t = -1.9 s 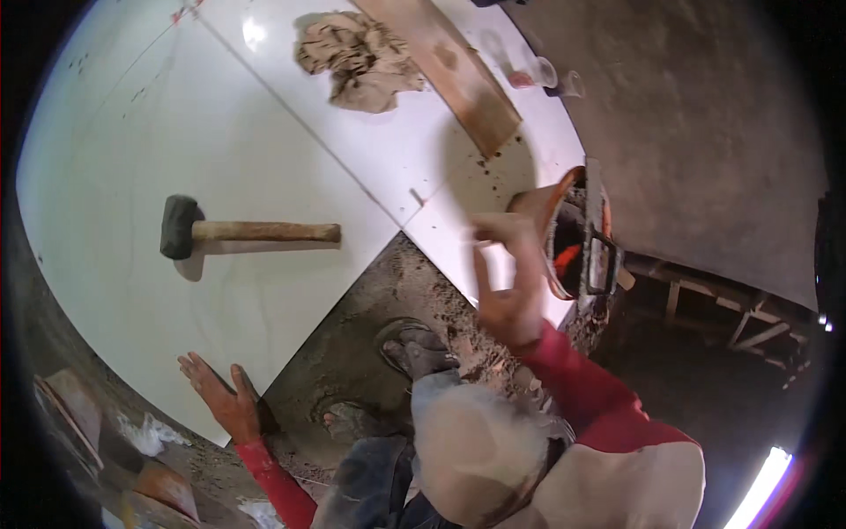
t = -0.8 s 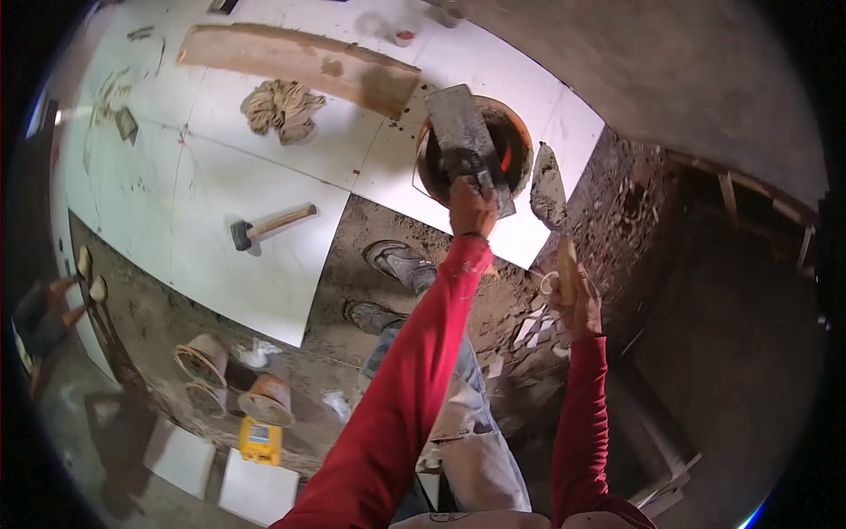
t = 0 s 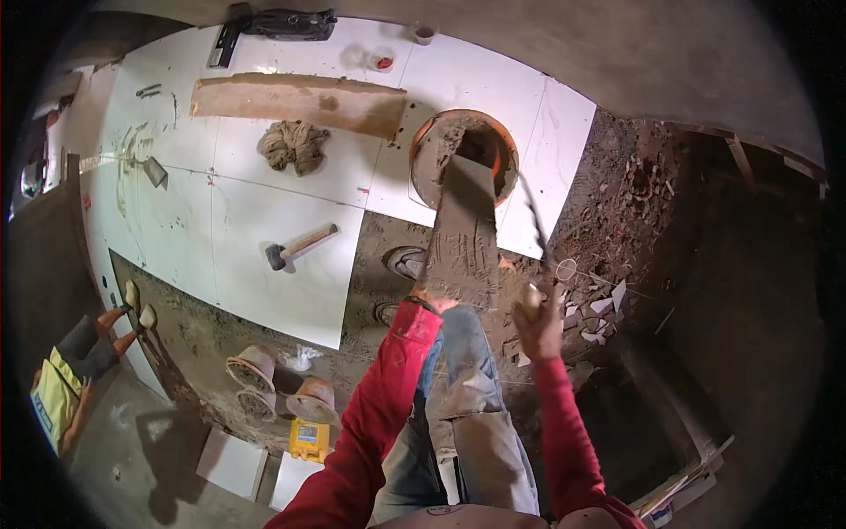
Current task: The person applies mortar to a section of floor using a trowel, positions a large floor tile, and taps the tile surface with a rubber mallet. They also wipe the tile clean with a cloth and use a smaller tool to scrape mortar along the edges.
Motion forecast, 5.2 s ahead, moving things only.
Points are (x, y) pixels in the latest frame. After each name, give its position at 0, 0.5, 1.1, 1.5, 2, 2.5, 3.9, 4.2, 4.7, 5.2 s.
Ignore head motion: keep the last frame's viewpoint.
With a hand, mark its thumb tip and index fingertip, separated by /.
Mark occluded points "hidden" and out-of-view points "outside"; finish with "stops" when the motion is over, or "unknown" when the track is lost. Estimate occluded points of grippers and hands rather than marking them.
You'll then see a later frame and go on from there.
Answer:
rectangular float trowel with black handle: (463, 235) (460, 203) (361, 320) (353, 422) (461, 435) (503, 425) (452, 427) (448, 427) (434, 430) (438, 422)
pointed trowel with wooden handle: (535, 231) (470, 275) (503, 187) (572, 240) (348, 349) (343, 362) (353, 313) (336, 339) (346, 267) (417, 275)
left hand: (446, 238)/(464, 227) (439, 201)/(468, 198) (347, 339)/(363, 318) (367, 429)/(368, 407) (487, 418)/(480, 403) (533, 409)/(524, 395) (490, 415)/(484, 400) (492, 422)/(486, 406) (478, 424)/(473, 409) (453, 413)/(456, 394)
right hand: (519, 300)/(531, 284) (488, 332)/(500, 313) (512, 219)/(515, 230) (603, 275)/(599, 255) (382, 316)/(372, 312) (361, 330)/(353, 323) (404, 274)/(392, 267) (369, 310)/(364, 304) (397, 231)/(392, 222) (471, 251)/(478, 232)

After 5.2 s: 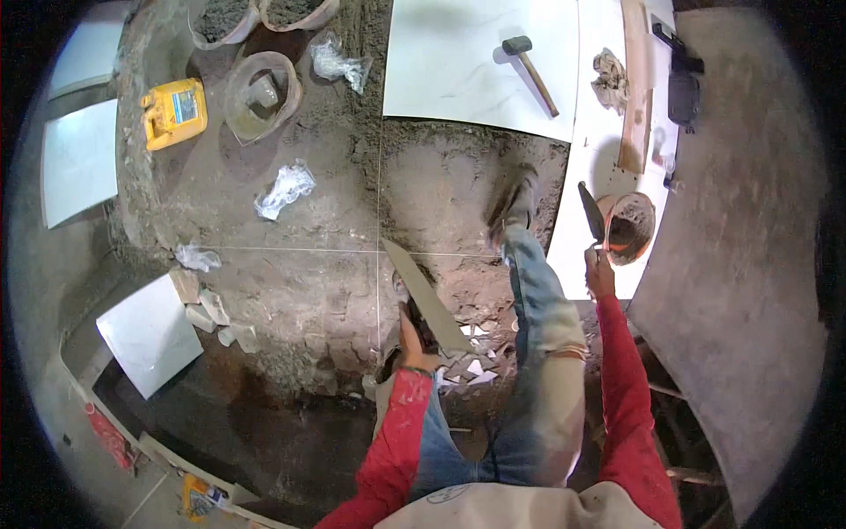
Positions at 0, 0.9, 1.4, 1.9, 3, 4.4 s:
rectangular float trowel with black handle: (426, 299) (409, 231) (322, 241) (332, 279) (322, 264) (316, 276)
pointed trowel with wooden handle: (594, 220) (546, 165) (452, 145) (413, 139) (438, 113) (434, 111)
left hand: (401, 304)/(424, 294) (385, 229)/(397, 237) (297, 249)/(315, 240) (304, 288)/(317, 283) (305, 276)/(315, 269) (294, 286)/(302, 280)
right hand: (585, 251)/(589, 251) (533, 185)/(537, 186) (436, 169)/(446, 169) (411, 165)/(423, 161) (461, 125)/(466, 116) (453, 126)/(460, 112)

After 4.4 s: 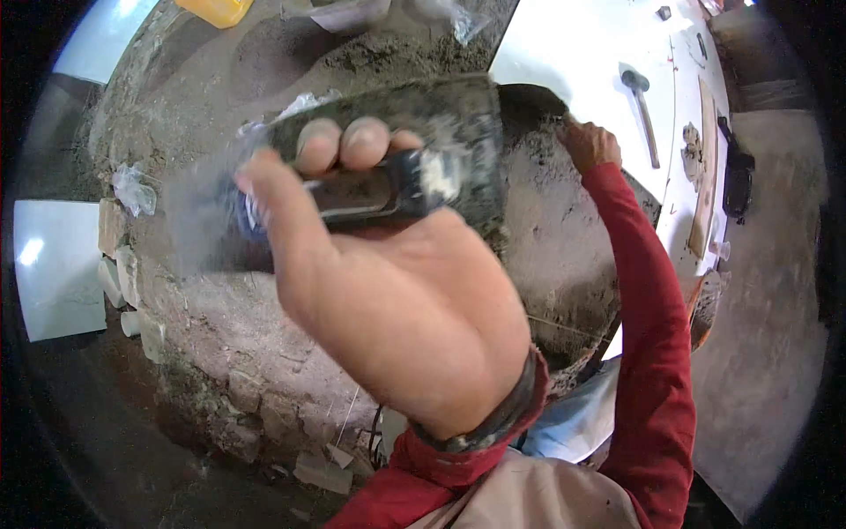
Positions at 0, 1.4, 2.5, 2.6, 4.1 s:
rectangular float trowel with black handle: (341, 175) (338, 185) (323, 193) (320, 189) (369, 206)
pointed trowel with wooden handle: (539, 103) (551, 116) (532, 81) (528, 82) (574, 125)
left hand: (237, 182)/(282, 158) (242, 173)/(282, 156) (229, 189)/(257, 180) (229, 188)/(257, 180) (208, 209)/(241, 201)
right hand: (559, 129)/(569, 117) (562, 142)/(577, 145) (553, 105)/(558, 95) (555, 105)/(562, 98) (618, 162)/(620, 155)

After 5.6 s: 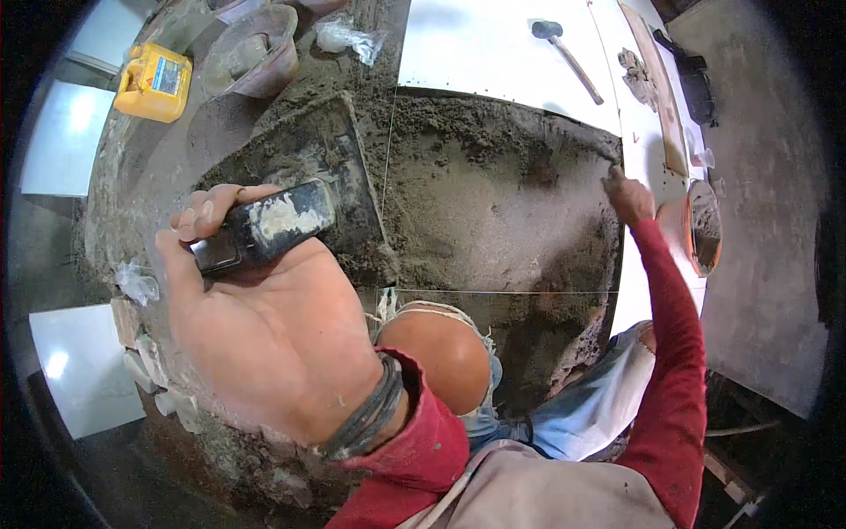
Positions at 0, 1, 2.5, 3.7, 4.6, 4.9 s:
rectangular float trowel with black handle: (284, 205) (262, 205) (283, 206) (308, 193) (256, 228) (205, 234)
pointed trowel with wooden handle: (591, 143) (494, 112) (504, 128) (622, 156) (478, 170) (453, 137)
left hand: (168, 234)/(186, 228) (166, 225)/(185, 222) (174, 230)/(191, 228) (192, 204)/(209, 205) (149, 254)/(172, 251) (124, 246)/(148, 236)
right hand: (597, 179)/(607, 171) (521, 136)/(525, 124) (519, 168)/(526, 162) (638, 193)/(644, 190) (490, 204)/(501, 198) (472, 178)/(482, 166)

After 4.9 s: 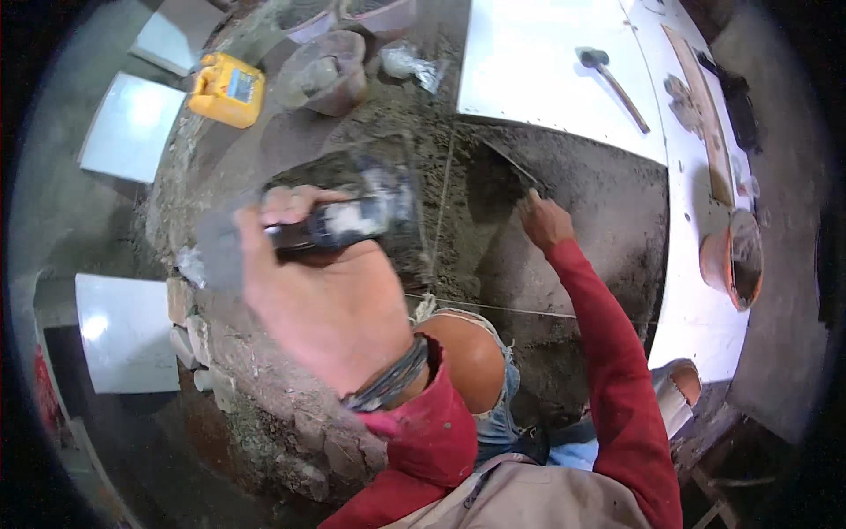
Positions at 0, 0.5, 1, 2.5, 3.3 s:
rectangular float trowel with black handle: (320, 214) (525, 142) (521, 258) (501, 271) (498, 258)
pointed trowel with wooden handle: (518, 169) (654, 232) (534, 235) (574, 285) (576, 236)
left hand: (249, 210)/(273, 207) (512, 137)/(505, 158) (512, 272)/(495, 254) (522, 224)/(523, 224) (507, 225)/(506, 222)
right hand: (534, 209)/(543, 198) (613, 279)/(621, 282) (546, 303)/(556, 285) (613, 313)/(617, 303) (560, 286)/(574, 280)

